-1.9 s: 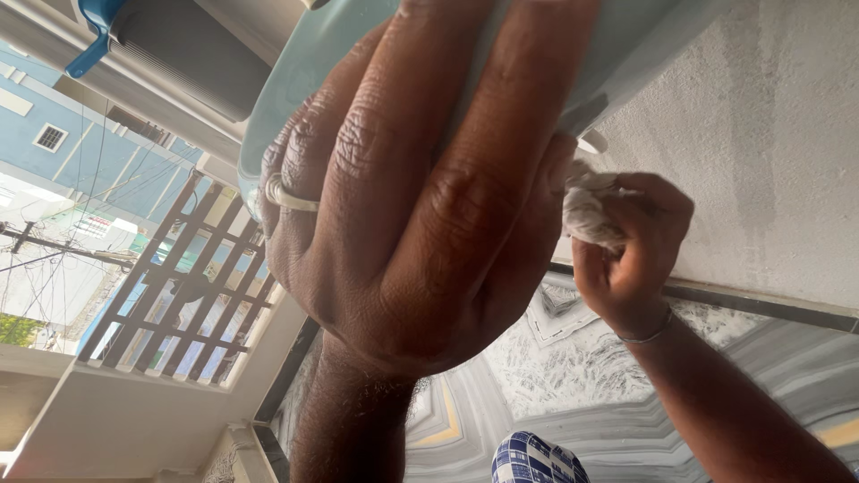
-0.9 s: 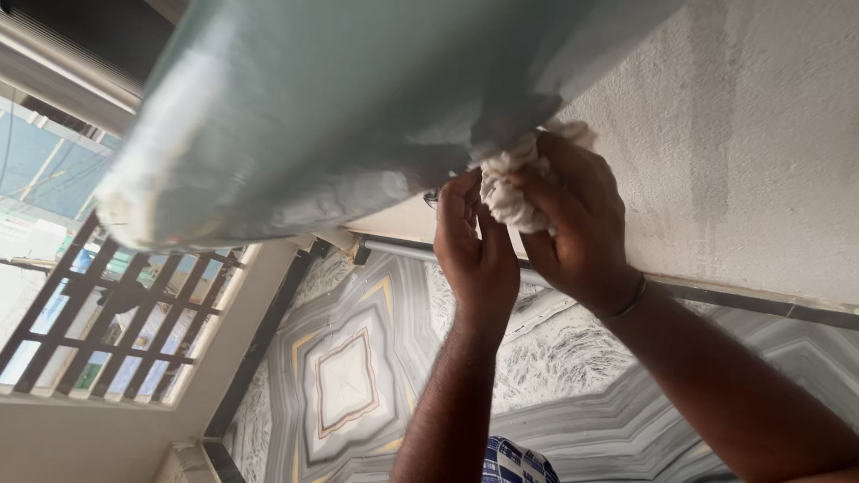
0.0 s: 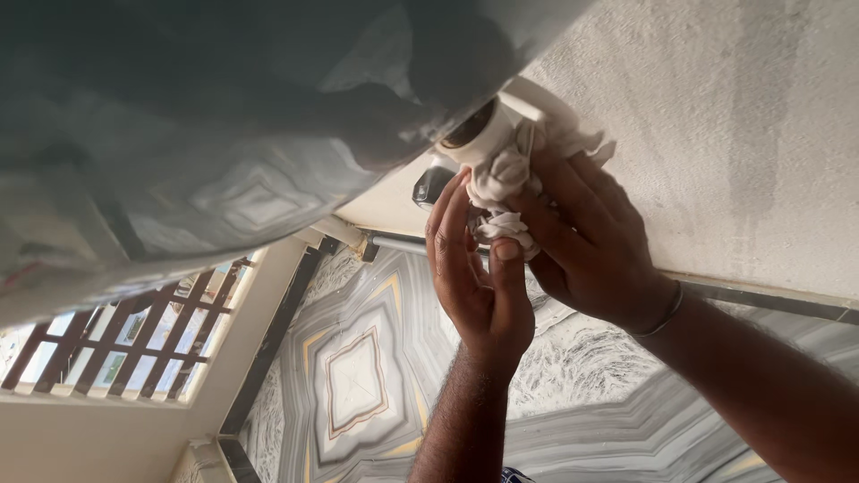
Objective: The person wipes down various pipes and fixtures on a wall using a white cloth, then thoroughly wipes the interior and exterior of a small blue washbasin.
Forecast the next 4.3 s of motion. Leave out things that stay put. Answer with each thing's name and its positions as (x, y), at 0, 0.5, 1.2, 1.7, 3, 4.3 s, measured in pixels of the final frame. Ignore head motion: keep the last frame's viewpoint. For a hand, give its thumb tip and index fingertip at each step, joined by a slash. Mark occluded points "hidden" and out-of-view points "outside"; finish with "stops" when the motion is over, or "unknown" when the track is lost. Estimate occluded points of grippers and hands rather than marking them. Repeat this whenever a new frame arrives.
white cloth: (510, 188) (492, 216) (517, 238) (561, 261) (580, 229) (600, 249)
left hand: (502, 241)/(467, 186) (466, 235)/(454, 216) (526, 281)/(472, 241) (575, 295)/(536, 253) (546, 293)/(545, 280) (537, 318)/(545, 311)
right hand: (507, 232)/(505, 182) (503, 238)/(489, 212) (517, 269)/(528, 211) (550, 275)/(566, 224) (575, 241)/(580, 224) (610, 248)/(611, 239)

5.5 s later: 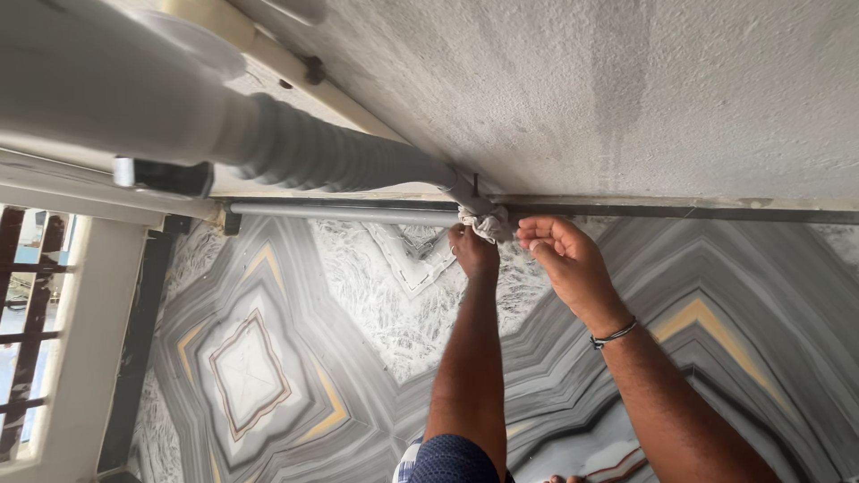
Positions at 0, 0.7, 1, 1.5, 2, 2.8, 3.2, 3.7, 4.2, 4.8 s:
white cloth: (485, 223) (462, 218) (473, 232) (449, 253) (460, 208) (480, 221) (473, 247) (472, 231) (495, 237) (488, 205)
left hand: (486, 230)/(474, 219) (479, 219)/(463, 213) (498, 254)/(484, 253) (437, 263)/(434, 242) (436, 275)/(430, 265) (420, 284)/(417, 274) (419, 285)/(415, 276) (412, 282)/(410, 272) (409, 283)/(408, 274) (429, 271)/(418, 258)
right hand: (533, 245)/(521, 228) (531, 251)/(519, 233) (519, 269)/(515, 249) (455, 272)/(454, 237) (454, 207)/(460, 182) (482, 230)/(482, 211) (468, 233)/(468, 231) (466, 229)/(466, 224) (500, 230)/(497, 221) (486, 208)/(484, 193)

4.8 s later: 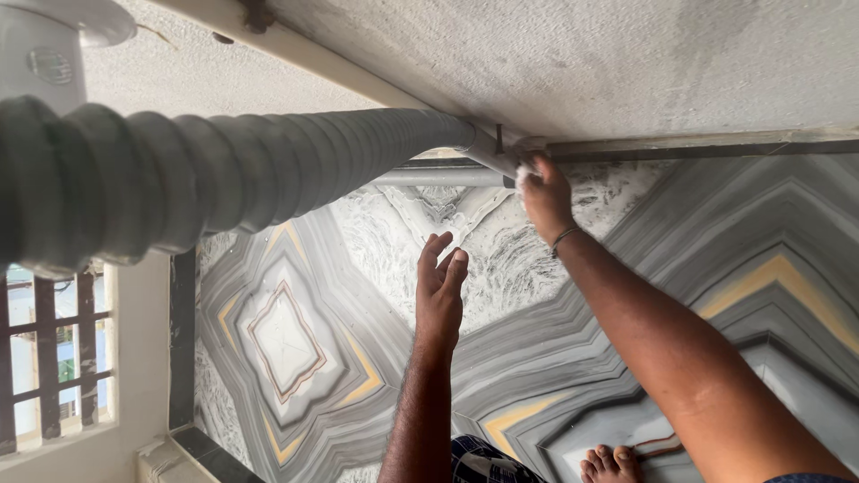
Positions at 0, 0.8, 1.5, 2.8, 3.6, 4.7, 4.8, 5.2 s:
white cloth: (525, 164) (453, 143) (488, 267) outside hidden hidden hidden hidden
left hand: (459, 253)/(446, 235) (454, 248)/(441, 227) (462, 244)/(484, 240) outside unknown
right hand: (522, 168)/(518, 149) (451, 179)/(464, 143) (505, 286)/(485, 254) outside unknown

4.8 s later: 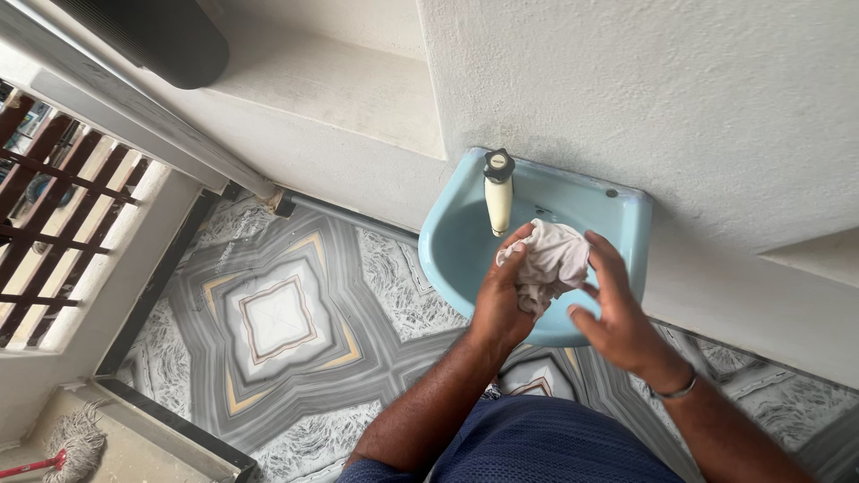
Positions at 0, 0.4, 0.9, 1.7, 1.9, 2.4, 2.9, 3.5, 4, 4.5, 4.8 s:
white cloth: (546, 263) (555, 264) (510, 249) (503, 243) (504, 245) (497, 244) (510, 242) (495, 243) (502, 240) (510, 239) (529, 231)
black tap knob: (498, 165) (498, 165) (500, 159) (504, 150) (501, 149) (500, 162) (500, 162) (500, 162) (500, 162) (503, 148) (506, 148)
left hand: (509, 244)/(537, 228) (499, 193)/(481, 149) (525, 147)/(499, 169) (518, 166)/(491, 154) (524, 150)/(488, 159) (470, 223)/(468, 218) (493, 219)/(504, 213) (457, 227)/(470, 218) (466, 223)/(471, 223) (524, 141)/(487, 133) (513, 140)/(507, 145)
right hand: (572, 303)/(587, 236) (570, 238)/(544, 242) (505, 226)/(498, 234) (498, 215)/(486, 221) (497, 215)/(487, 223) (482, 207)/(483, 220) (513, 224)/(503, 213) (487, 222)/(478, 223) (498, 218)/(498, 220) (500, 215)/(502, 234) (518, 224)/(515, 231)

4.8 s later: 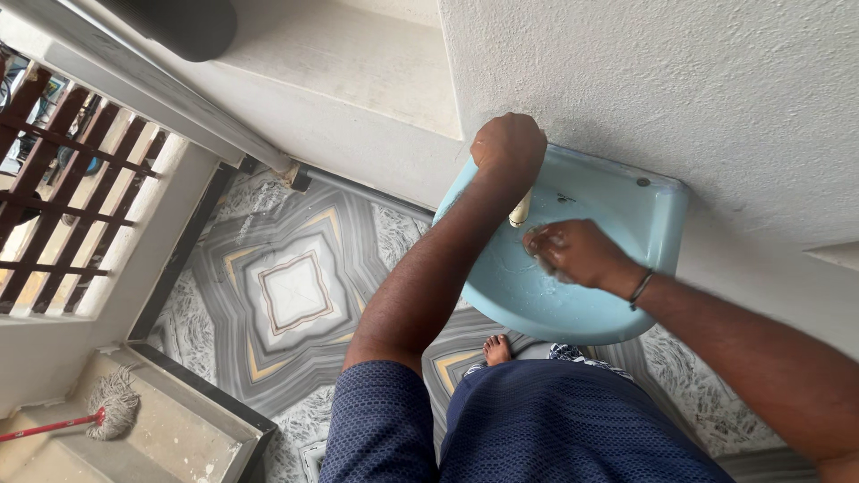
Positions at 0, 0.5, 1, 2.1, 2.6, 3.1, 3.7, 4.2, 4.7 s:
white cloth: (544, 251) (571, 248) (592, 233) (639, 289) outside (833, 254) outside outside (804, 236)
black tap knob: (522, 150) (527, 151) (531, 156) (533, 162) (544, 162) stops
left hand: (531, 142)/(523, 147) (548, 168)/(517, 168) (545, 178)/(518, 172) (545, 183)/(530, 161) (644, 306)/(636, 268) (735, 372)/(722, 336) outside outside (842, 335)/(800, 285)
right hand: (531, 244)/(527, 248) (555, 271)/(559, 234) (559, 235)/(576, 249) (632, 310)/(632, 257) outside (844, 260)/(856, 241) outside outside (834, 237)/(856, 218)

